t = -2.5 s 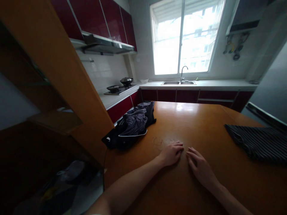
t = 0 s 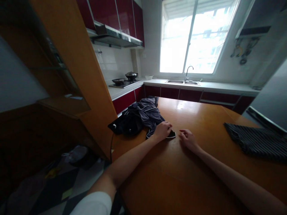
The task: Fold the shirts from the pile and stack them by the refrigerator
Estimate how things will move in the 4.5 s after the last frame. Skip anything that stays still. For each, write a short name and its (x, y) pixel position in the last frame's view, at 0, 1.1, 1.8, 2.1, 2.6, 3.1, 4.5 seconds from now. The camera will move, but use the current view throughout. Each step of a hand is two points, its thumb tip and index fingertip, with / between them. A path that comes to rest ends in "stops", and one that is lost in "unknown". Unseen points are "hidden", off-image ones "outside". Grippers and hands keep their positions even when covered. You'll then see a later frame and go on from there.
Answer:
dark gray polo shirt with white trim: (152, 117) (151, 118) (152, 119) (152, 117) (159, 120) (159, 119) (176, 117)
left hand: (169, 127)/(171, 128) (154, 124)/(151, 123) (174, 137)/(178, 133) (175, 140)/(179, 140) (153, 123)/(151, 120) (164, 127)/(168, 120) (181, 137)/(176, 125)
right hand: (181, 133)/(179, 131) (165, 143)/(161, 142) (175, 124)/(169, 123) (168, 118)/(163, 121) (176, 115)/(172, 118) (170, 117)/(167, 114) (189, 113)/(182, 115)

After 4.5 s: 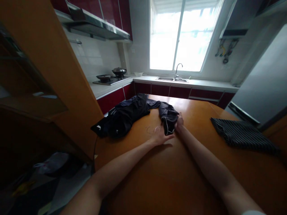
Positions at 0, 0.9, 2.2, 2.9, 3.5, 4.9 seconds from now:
dark gray polo shirt with white trim: (167, 115) (175, 121) (184, 127) (184, 126) (185, 125) (174, 121)
left hand: (172, 135)/(167, 123) (163, 129)/(164, 126) (165, 117)/(166, 115) (163, 111)/(164, 106) (174, 117)/(175, 116) (154, 135)/(162, 128)
right hand: (179, 110)/(173, 113) (194, 117)/(197, 112) (198, 120)/(195, 118) unknown

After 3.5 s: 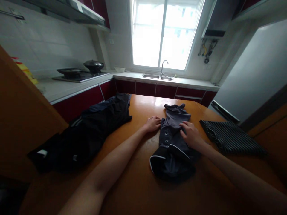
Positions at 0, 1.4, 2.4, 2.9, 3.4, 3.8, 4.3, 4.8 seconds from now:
dark gray polo shirt with white trim: (175, 135) (163, 133) (163, 157) (166, 149) (170, 145) (168, 139) (164, 140) (164, 140)
left hand: (162, 124)/(163, 122) (136, 156)/(147, 144) (147, 124)/(149, 115) (157, 101)/(157, 105) (153, 118)/(152, 116) (148, 97)/(146, 97) (158, 114)/(157, 110) (147, 113)/(147, 109)
right hand: (181, 130)/(179, 125) (187, 146)/(184, 141) (170, 124)/(168, 122) (180, 104)/(178, 104) (190, 96)/(190, 96) (194, 99)/(193, 98) (174, 112)/(175, 108) (183, 118)/(182, 115)

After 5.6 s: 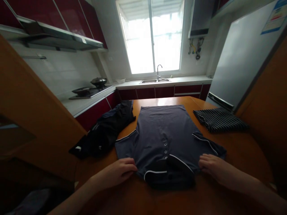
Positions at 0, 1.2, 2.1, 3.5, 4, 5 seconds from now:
left hand: (133, 172)/(139, 176) (133, 150)/(136, 140) (149, 120)/(146, 116) (165, 115)/(165, 111) (153, 111)/(148, 109) (159, 113)/(159, 110)
right hand: (203, 168)/(205, 176) (211, 146)/(207, 140) (173, 123)/(174, 118) (167, 113)/(168, 109) (177, 109)/(183, 106) (161, 116)/(160, 111)

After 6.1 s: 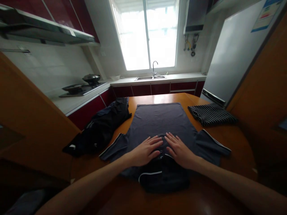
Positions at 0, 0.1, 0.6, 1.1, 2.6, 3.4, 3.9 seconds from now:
left hand: (158, 153)/(163, 142) (159, 170)/(164, 152) (153, 158)/(151, 163) (155, 162)/(156, 157) (164, 180)/(170, 158) (150, 214)/(153, 194) (140, 188)/(144, 191)
right hand: (169, 147)/(164, 138) (167, 158)/(162, 149) (167, 165)/(169, 163) (169, 165)/(169, 163) (179, 175)/(180, 172) (195, 198)/(188, 183) (195, 185)/(193, 183)

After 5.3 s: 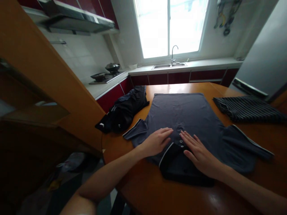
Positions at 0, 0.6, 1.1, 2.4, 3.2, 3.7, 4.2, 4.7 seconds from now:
left hand: (170, 138)/(175, 131) (139, 125)/(139, 120) (137, 131)/(137, 125) (136, 132)/(136, 131) (139, 127)/(136, 121) (150, 121)/(153, 117) (146, 120)/(147, 120) (146, 121)/(148, 119)
right hand: (184, 150)/(179, 135) (185, 146)/(180, 141) (187, 145)/(182, 143) (189, 144)/(184, 141) (184, 142)/(179, 138) (159, 127)/(157, 124) (162, 131)/(160, 130) (164, 134)/(161, 133)

